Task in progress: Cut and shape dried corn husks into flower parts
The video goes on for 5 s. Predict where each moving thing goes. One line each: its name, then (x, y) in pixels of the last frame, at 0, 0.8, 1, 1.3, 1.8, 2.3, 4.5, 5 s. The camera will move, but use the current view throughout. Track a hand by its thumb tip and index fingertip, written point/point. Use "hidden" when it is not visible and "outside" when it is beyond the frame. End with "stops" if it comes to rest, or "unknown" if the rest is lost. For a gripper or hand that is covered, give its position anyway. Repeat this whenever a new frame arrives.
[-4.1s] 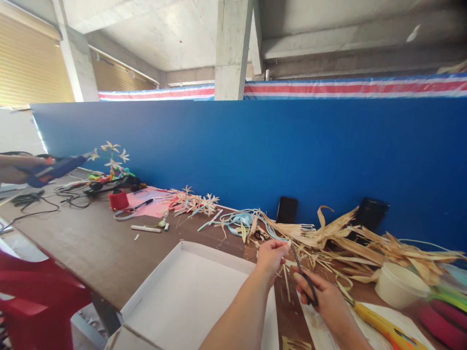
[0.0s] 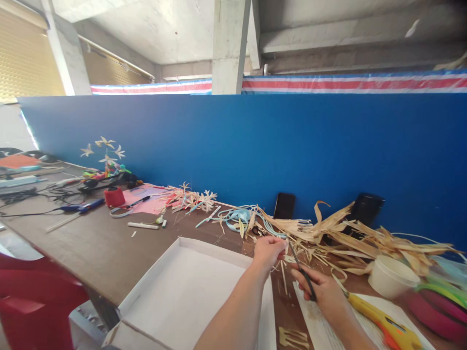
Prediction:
black-handled scissors: (302, 273) (302, 273) (302, 274) (302, 273) (313, 272) (301, 278) (321, 258) (321, 258)
small pale corn husk strip: (287, 243) (286, 244) (287, 244) (286, 244) (287, 247) (299, 262) (283, 246) (289, 250)
left hand: (289, 241)/(286, 246) (289, 241)/(286, 246) (288, 242)/(286, 246) (289, 242)/(286, 246) (288, 242)/(286, 245) (302, 256)/(299, 258) (287, 247)/(282, 246) (290, 250)/(290, 252)
right hand: (294, 270)/(290, 265) (293, 270)/(289, 265) (294, 271)/(289, 266) (292, 270)/(289, 266) (307, 269)/(318, 277) (299, 283)/(311, 284) unknown

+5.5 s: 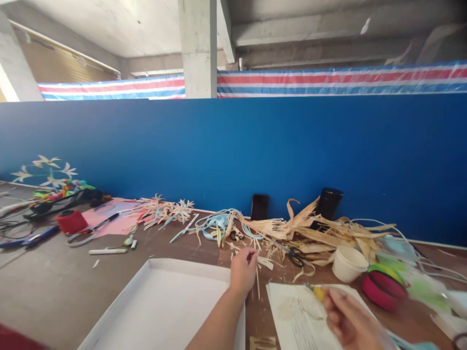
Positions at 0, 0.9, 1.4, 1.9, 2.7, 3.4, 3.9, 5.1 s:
small pale corn husk strip: (257, 253) (270, 264) (275, 263) (278, 271) (288, 271) (282, 282) (283, 279) (285, 275)
left hand: (255, 253)/(258, 254) (268, 264)/(270, 263) (278, 266)/(274, 260) (279, 271)/(278, 274) (280, 275)/(276, 280) (258, 231)/(258, 236) (223, 262)/(222, 269) (231, 267)/(235, 268)
right hand: (332, 298)/(322, 289) (299, 263)/(295, 260) (286, 264)/(281, 263) (283, 266)/(281, 271) (295, 266)/(295, 271) (281, 280)/(288, 291) (284, 277)/(288, 286) (287, 273)/(289, 283)

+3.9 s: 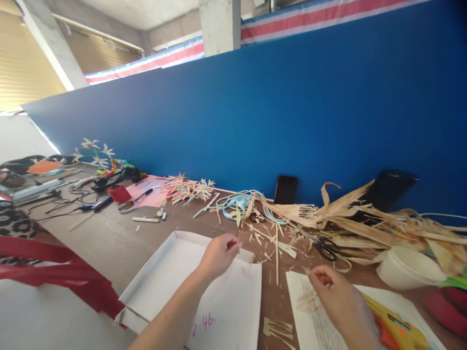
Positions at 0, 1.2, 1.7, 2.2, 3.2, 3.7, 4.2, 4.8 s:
small pale corn husk strip: (307, 271) (311, 268) (314, 264) (299, 252) (297, 270) (301, 269) (306, 267) (297, 268)
left hand: (240, 245)/(238, 251) (248, 249)/(253, 251) (274, 254)/(275, 247) (292, 254)/(291, 254) (300, 272)/(295, 275) (298, 273)/(296, 275) (297, 272)/(294, 276) (294, 216)/(295, 220)
right hand: (309, 269)/(313, 279) (314, 267)/(315, 277) (315, 265)/(316, 273) (314, 265)/(305, 256) (303, 265)/(300, 260) unknown

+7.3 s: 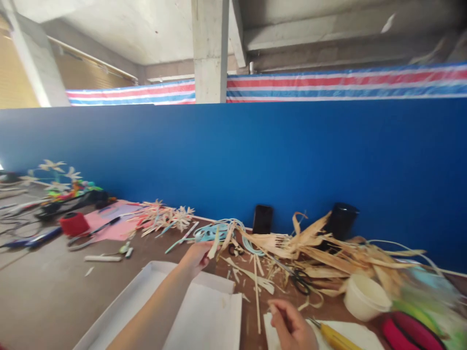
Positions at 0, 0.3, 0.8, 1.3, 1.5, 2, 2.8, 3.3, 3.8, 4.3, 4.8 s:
wide yellow-green corn husk piece: (214, 247) (237, 261) (266, 285) (265, 278) (271, 283) (273, 285) (268, 292) (266, 290) (265, 288) (264, 288) (259, 297)
left hand: (217, 243)/(217, 244) (240, 261)/(236, 261) (256, 289)/(260, 285) (256, 291)/(261, 293) (260, 296)/(264, 298) (261, 300)/(267, 301) (264, 293)/(261, 299) (260, 294)/(265, 291) (259, 292)/(262, 293) (258, 290)/(258, 293) (255, 290)/(261, 287)
right hand: (274, 310)/(271, 307) (275, 307)/(270, 307) (277, 303)/(274, 294) (263, 286)/(261, 287) (268, 293)/(265, 298) (269, 296)/(268, 305) (272, 297)/(267, 304) (267, 300)/(264, 307) (265, 300)/(261, 305) (263, 303)/(260, 313) (262, 303)/(259, 307)

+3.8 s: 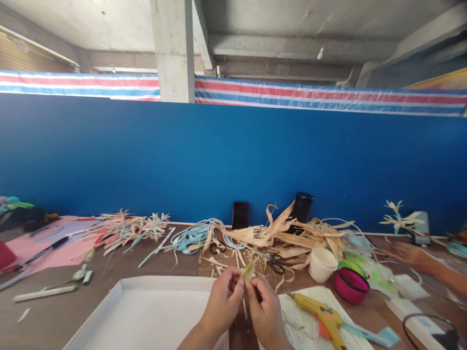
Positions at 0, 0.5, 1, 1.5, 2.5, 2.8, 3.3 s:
wide yellow-green corn husk piece: (247, 274) (246, 274) (243, 284) (244, 284) (242, 276) (239, 284) (229, 285)
left hand: (243, 278)/(245, 279) (241, 277)/(242, 280) (239, 278)/(244, 274) (240, 281)/(246, 280) (241, 273)/(236, 279) (235, 275)/(238, 277) (230, 274)/(226, 282)
right hand: (248, 285)/(245, 290) (246, 288)/(244, 297) (246, 288)/(243, 292) (247, 286)/(244, 289) (246, 284)/(242, 294) (244, 284)/(243, 293) (229, 298)/(229, 302)

